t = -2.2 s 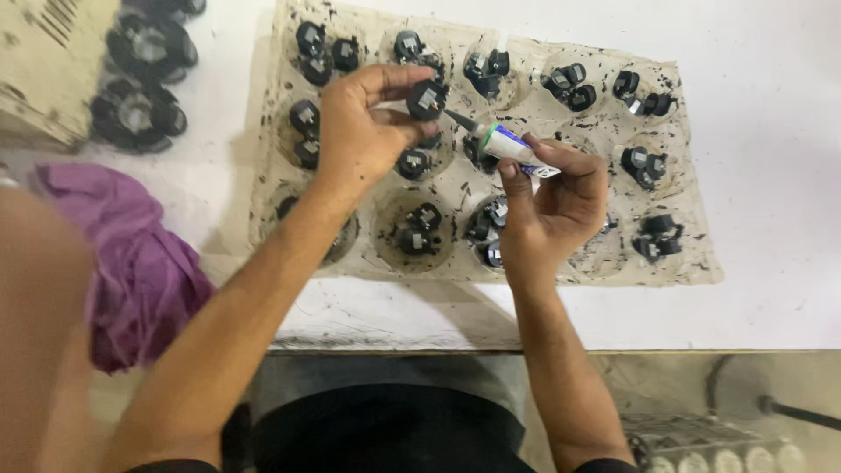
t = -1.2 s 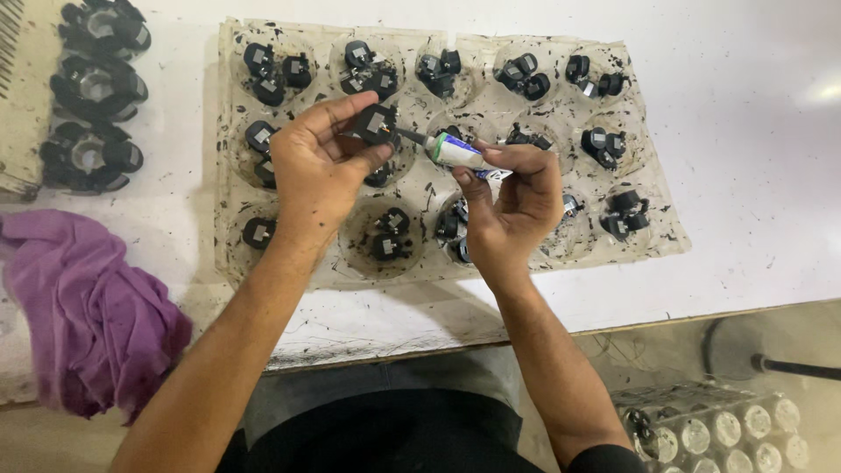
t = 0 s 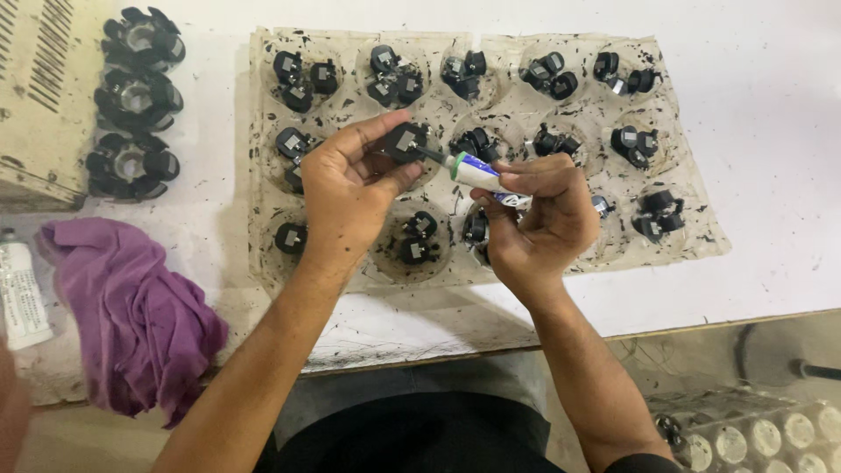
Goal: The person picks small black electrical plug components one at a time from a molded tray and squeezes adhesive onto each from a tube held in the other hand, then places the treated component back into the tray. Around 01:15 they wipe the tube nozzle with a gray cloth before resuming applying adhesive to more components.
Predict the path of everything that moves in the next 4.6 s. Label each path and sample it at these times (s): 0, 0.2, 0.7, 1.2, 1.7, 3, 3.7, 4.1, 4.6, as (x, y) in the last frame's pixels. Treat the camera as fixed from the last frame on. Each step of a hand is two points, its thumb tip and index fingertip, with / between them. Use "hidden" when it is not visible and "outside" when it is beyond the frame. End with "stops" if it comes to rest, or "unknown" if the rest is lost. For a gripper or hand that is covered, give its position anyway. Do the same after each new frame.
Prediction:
white and blue adhesive tube: (478, 175) (482, 171) (487, 166) (491, 172) (510, 183) (566, 176) (578, 193) (580, 199) (565, 219)
black plug component: (405, 142) (405, 139) (411, 136) (429, 157) (439, 169) hidden (397, 229) stops
black plug component: (414, 251) (414, 251) (414, 251) (414, 251) (414, 251) (414, 251) (414, 251) (418, 251) (389, 217)
left hand: (414, 170)/(405, 116) (418, 167)/(407, 112) (424, 158)/(415, 114) (422, 172)/(431, 151) (422, 179)/(440, 159) (375, 230)/(372, 224) (421, 263)/(394, 245) (438, 255)/(404, 235) (404, 238)/(400, 193)
right hand: (479, 191)/(512, 185) (484, 187)/(518, 185) (488, 181)/(528, 180) (490, 188)/(523, 183) (508, 198)/(552, 201) (572, 193)/(615, 194) (587, 210)/(628, 215) (584, 215)/(625, 219) (568, 234)/(613, 232)

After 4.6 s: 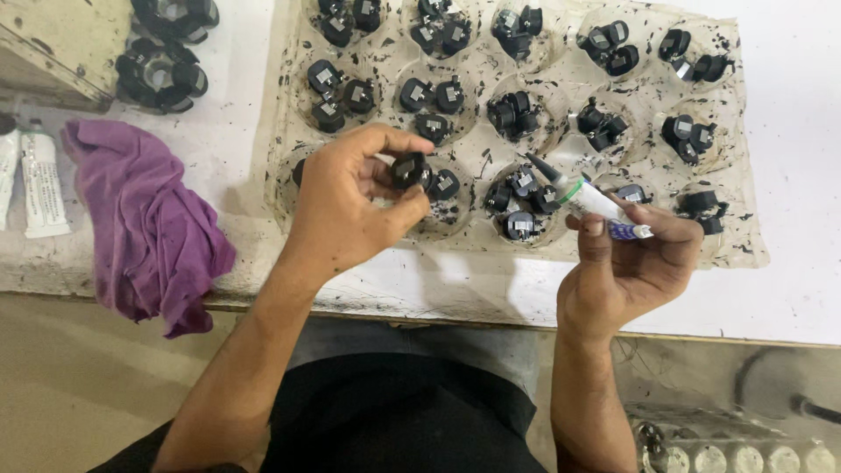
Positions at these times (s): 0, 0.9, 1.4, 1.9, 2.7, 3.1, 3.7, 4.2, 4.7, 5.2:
white and blue adhesive tube: (594, 202) (534, 161) (521, 170) (526, 193) (556, 182) (548, 180) (591, 161) (607, 169) (602, 175) (607, 154)
black plug component: (410, 169) (453, 102) (465, 114) (476, 131) (482, 143) (482, 147) (463, 139) (437, 225) stops
black plug component: (443, 184) (443, 184) (443, 184) (443, 184) (443, 184) (443, 184) (443, 184) (443, 184) (442, 142) (440, 89)
left hand: (422, 193)/(426, 146) (455, 135)/(463, 76) (458, 147)/(469, 84) (459, 163)/(468, 100) (475, 159)/(482, 122) (472, 158)/(484, 127) (460, 159)/(463, 116) (415, 216)/(444, 208) (451, 185)/(446, 170) (444, 98)/(451, 59)
right hand: (594, 218)/(642, 224) (531, 176)/(577, 180) (519, 186)/(554, 193) (532, 210)/(554, 219) (551, 193)/(600, 210) (539, 190)/(591, 210) (588, 178)/(635, 193) (602, 186)/(653, 198) (600, 192)/(643, 203) (612, 173)/(654, 172)

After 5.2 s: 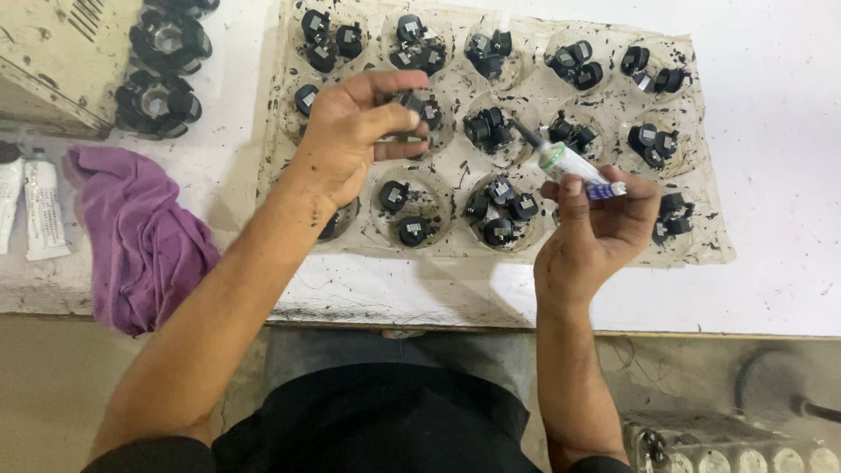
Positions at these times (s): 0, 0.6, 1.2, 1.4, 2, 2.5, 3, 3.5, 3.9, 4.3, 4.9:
white and blue adhesive tube: (569, 164) (493, 164) (487, 171) (488, 173) (493, 169) (511, 179) (503, 177) (566, 177) (583, 183) (606, 185) (579, 151)
black plug component: (413, 110) (408, 121) (424, 120) (426, 124) (424, 124) (449, 150) (438, 150) (392, 216) (393, 221) stops
black plug component: (523, 206) (523, 206) (523, 206) (523, 206) (523, 206) (523, 206) (523, 206) (523, 206) (523, 206) (492, 176) (431, 117)
left hand: (417, 118)/(423, 83) (421, 153)/(419, 99) (432, 152)/(431, 94) (433, 157)/(435, 97) (433, 154)/(433, 102) (438, 159)/(455, 137) (430, 157)/(446, 133) (401, 236)/(377, 207) (432, 227)/(409, 193) (492, 222)/(495, 214) (454, 144)/(446, 92)
right hand: (574, 182)/(612, 179) (495, 182)/(536, 183) (486, 182)/(523, 191) (490, 185)/(523, 196) (495, 183)/(534, 191) (506, 187)/(551, 204) (503, 189)/(548, 200) (563, 192)/(608, 207) (579, 195)/(624, 212) (602, 201)/(650, 218) (579, 169)/(616, 162)

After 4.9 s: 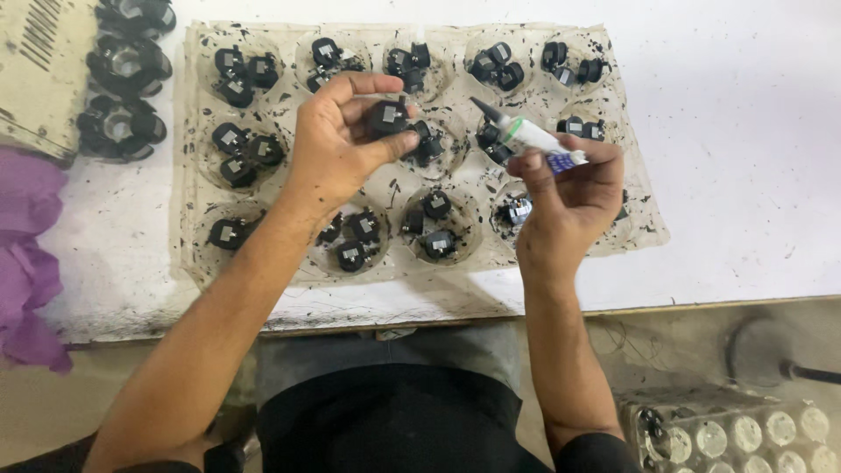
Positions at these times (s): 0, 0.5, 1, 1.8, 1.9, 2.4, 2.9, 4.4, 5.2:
white and blue adhesive tube: (534, 138) (467, 146) (457, 161) (461, 160) (475, 152) (473, 161) (480, 157) (562, 180) (521, 211)
black plug component: (388, 117) (384, 106) (390, 119) (396, 126) (398, 130) (409, 141) (409, 141) (460, 223) (460, 223)
black plug component: (414, 219) (414, 219) (414, 219) (414, 219) (414, 219) (414, 219) (414, 219) hidden (423, 150)
left hand: (416, 141)/(403, 92) (399, 135)/(390, 81) (406, 149)/(400, 89) (404, 142)/(402, 101) (408, 145)/(408, 106) (406, 147)/(421, 123) (408, 159)/(414, 131) (424, 206)/(425, 203) (429, 176)/(412, 132)
right hand: (535, 155)/(569, 146) (465, 160)/(504, 160) (458, 172)/(490, 177) (461, 172)/(498, 173) (474, 168)/(512, 171) (467, 171)/(507, 178) (480, 174)/(518, 179) (555, 200)/(604, 207) (518, 230)/(558, 227)

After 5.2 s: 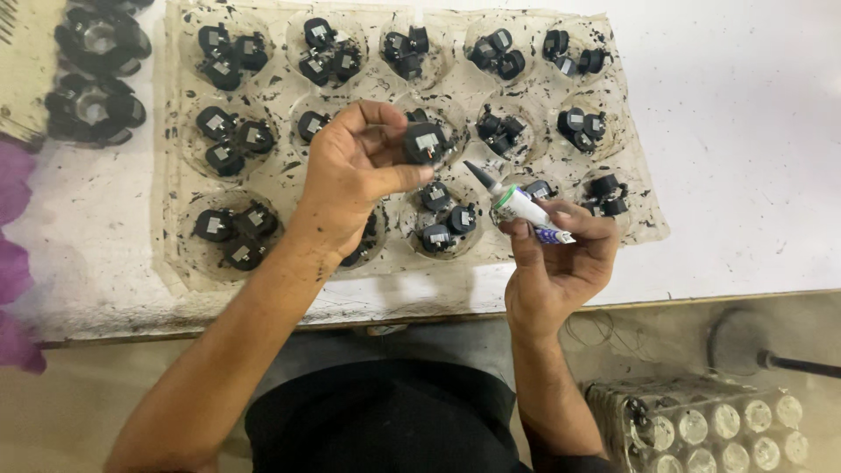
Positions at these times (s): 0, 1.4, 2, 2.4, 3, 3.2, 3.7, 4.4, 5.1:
white and blue adhesive tube: (524, 208) (498, 212) (520, 198) (509, 201) (515, 192) (567, 189) (579, 195) (579, 195) (582, 204)
black plug component: (424, 142) (417, 153) (425, 162) (429, 164) (419, 164) (413, 184) (412, 217) (424, 222) (410, 224)
left hand: (429, 170)/(411, 123) (424, 191)/(427, 130) (435, 192)/(437, 135) (430, 185)/(441, 145) (428, 181)/(437, 142) (422, 207)/(426, 166) (413, 231)/(393, 213) (419, 247)/(396, 212) (410, 193)/(450, 188)
right hand: (521, 227)/(562, 225) (492, 218)/(538, 236) (515, 209)/(569, 223) (501, 212)/(556, 226) (512, 202)/(563, 214) (561, 203)/(614, 216) (578, 211)/(626, 227) (578, 215)/(625, 230) (583, 220)/(627, 234)

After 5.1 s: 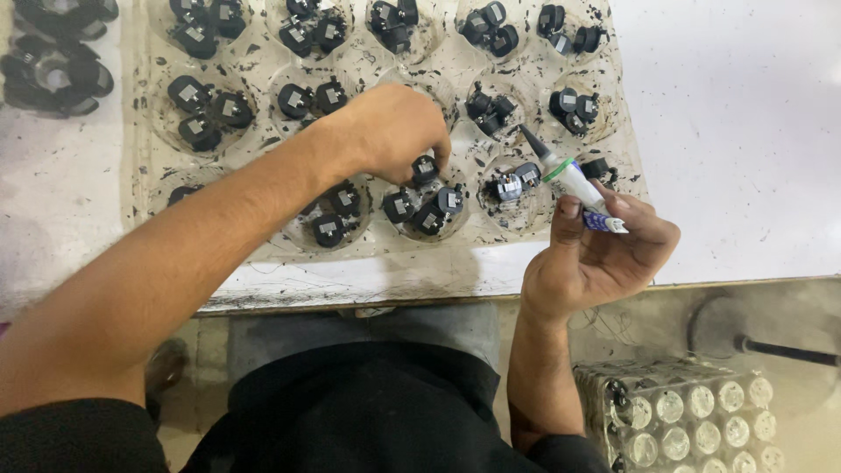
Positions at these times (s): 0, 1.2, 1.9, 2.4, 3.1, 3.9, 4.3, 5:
white and blue adhesive tube: (576, 185) (440, 126) (436, 150) (441, 155) (450, 178) (465, 182) (546, 168) (570, 174)
black plug component: (424, 169) (337, 84) (352, 97) (357, 99) (363, 129) (385, 154) (405, 142) (426, 177)
left hand: (398, 172)/(440, 168) (374, 110)/(353, 49) (378, 127)/(366, 68) (383, 131)/(372, 70) (391, 158)/(383, 101) (383, 165)/(397, 134) (413, 165)/(414, 117) (410, 160)/(407, 159)
right hand: (576, 201)/(620, 217) (438, 143)/(483, 142) (432, 159)/(472, 167) (442, 161)/(479, 173) (445, 186)/(492, 198) (459, 188)/(508, 203) (545, 183)/(589, 190) (570, 191)/(615, 202)

